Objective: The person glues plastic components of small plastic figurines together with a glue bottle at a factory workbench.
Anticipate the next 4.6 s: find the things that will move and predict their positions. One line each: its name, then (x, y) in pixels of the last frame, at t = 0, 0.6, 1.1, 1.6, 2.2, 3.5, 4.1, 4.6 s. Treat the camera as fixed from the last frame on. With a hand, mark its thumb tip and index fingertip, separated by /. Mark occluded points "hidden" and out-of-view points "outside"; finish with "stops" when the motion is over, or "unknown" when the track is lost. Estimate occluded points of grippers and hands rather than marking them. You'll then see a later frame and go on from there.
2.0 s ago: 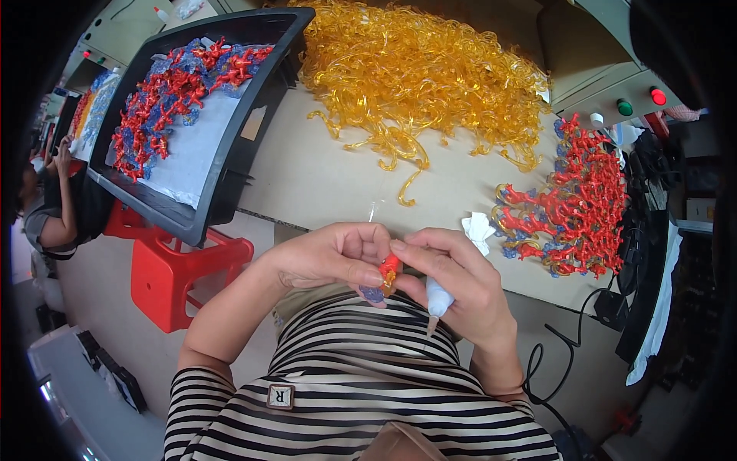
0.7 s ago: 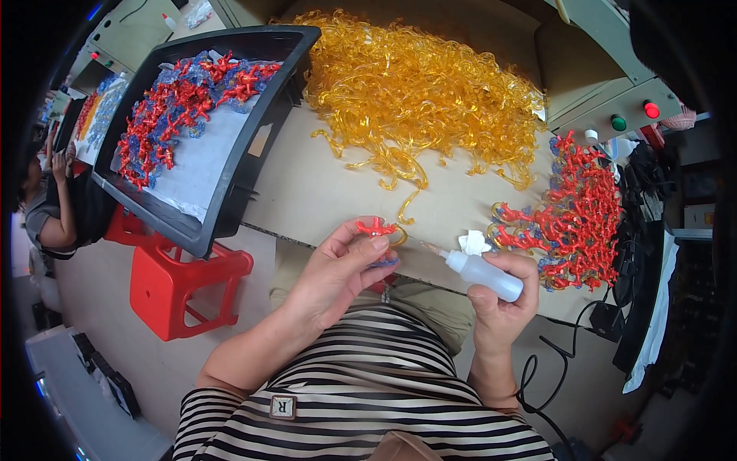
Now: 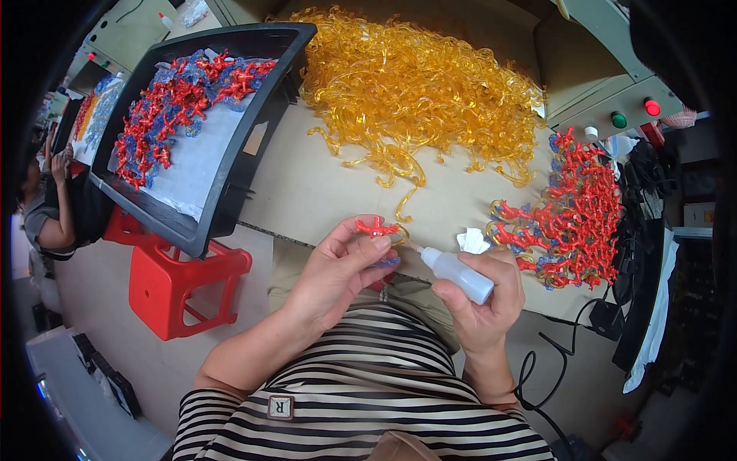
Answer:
red, blue and yellow plastic figurine: (383, 241) (384, 241) (384, 241) (383, 245) (388, 248) (386, 252) (391, 257) (392, 257)
white plastic glue bottle: (457, 273) (454, 274) (450, 275) (472, 264) (446, 275) (445, 271) (451, 263) (449, 261)
left hand: (383, 240)/(382, 225) (382, 241)/(383, 224) (381, 240)/(383, 224) (383, 244)/(381, 228) (387, 244)/(386, 232) (385, 253)/(379, 237) (393, 260)/(388, 242) (394, 261)/(388, 243)
right hand: (423, 292)/(468, 257) (420, 288)/(463, 257) (416, 292)/(460, 258) (433, 252)/(451, 236) (410, 255)/(418, 246) (410, 256)/(414, 244) (419, 259)/(414, 248) (418, 258)/(414, 241)

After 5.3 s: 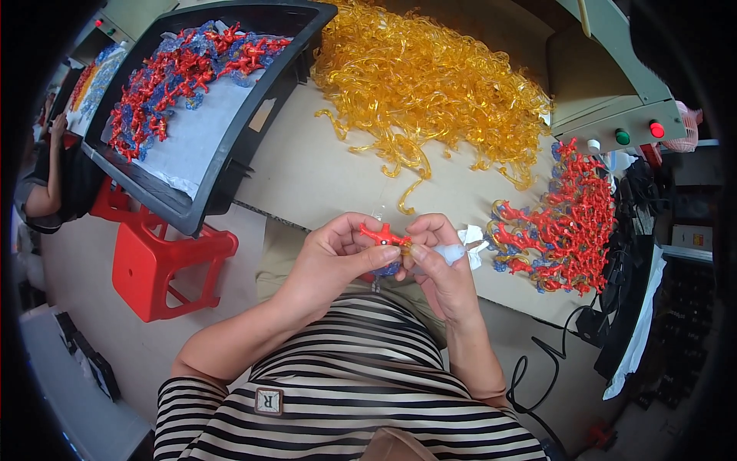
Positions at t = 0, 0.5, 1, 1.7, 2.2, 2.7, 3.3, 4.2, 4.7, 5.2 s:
red, blue and yellow plastic figurine: (388, 247) (388, 246) (388, 246) (380, 231) (395, 248) (371, 228) (366, 231) stops
white plastic glue bottle: (448, 254) (448, 254) (448, 254) (421, 273) (442, 261) (467, 260) (472, 260) (444, 275) stops
left hand: (392, 250)/(386, 231) (390, 250)/(384, 231) (390, 250)/(384, 231) (375, 226)/(377, 213) (381, 262)/(393, 220) (371, 250)/(368, 217) (369, 253)/(366, 224) unknown

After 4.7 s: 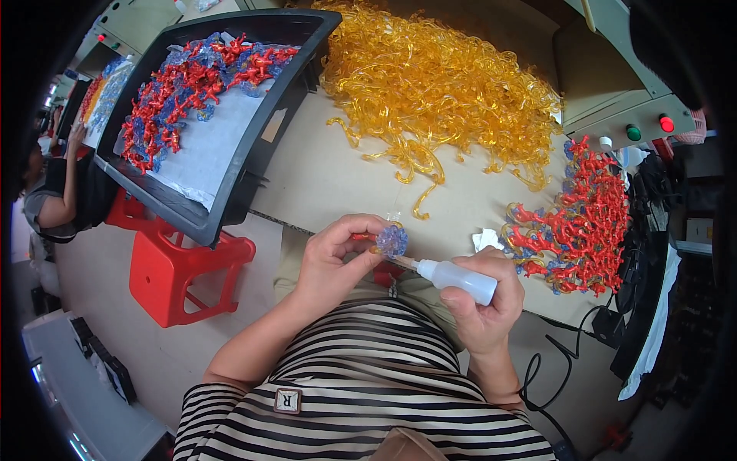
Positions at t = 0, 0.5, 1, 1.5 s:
red, blue and yellow plastic figurine: (385, 241) (385, 241) (399, 272) (406, 278)
left hand: (382, 256)/(386, 228) (382, 255)/(386, 227) (397, 294)/(403, 262) (388, 274)/(395, 264)
right hand: (430, 297)/(462, 263) (434, 296)/(467, 264) (426, 265)/(420, 261) (423, 275)/(421, 271)

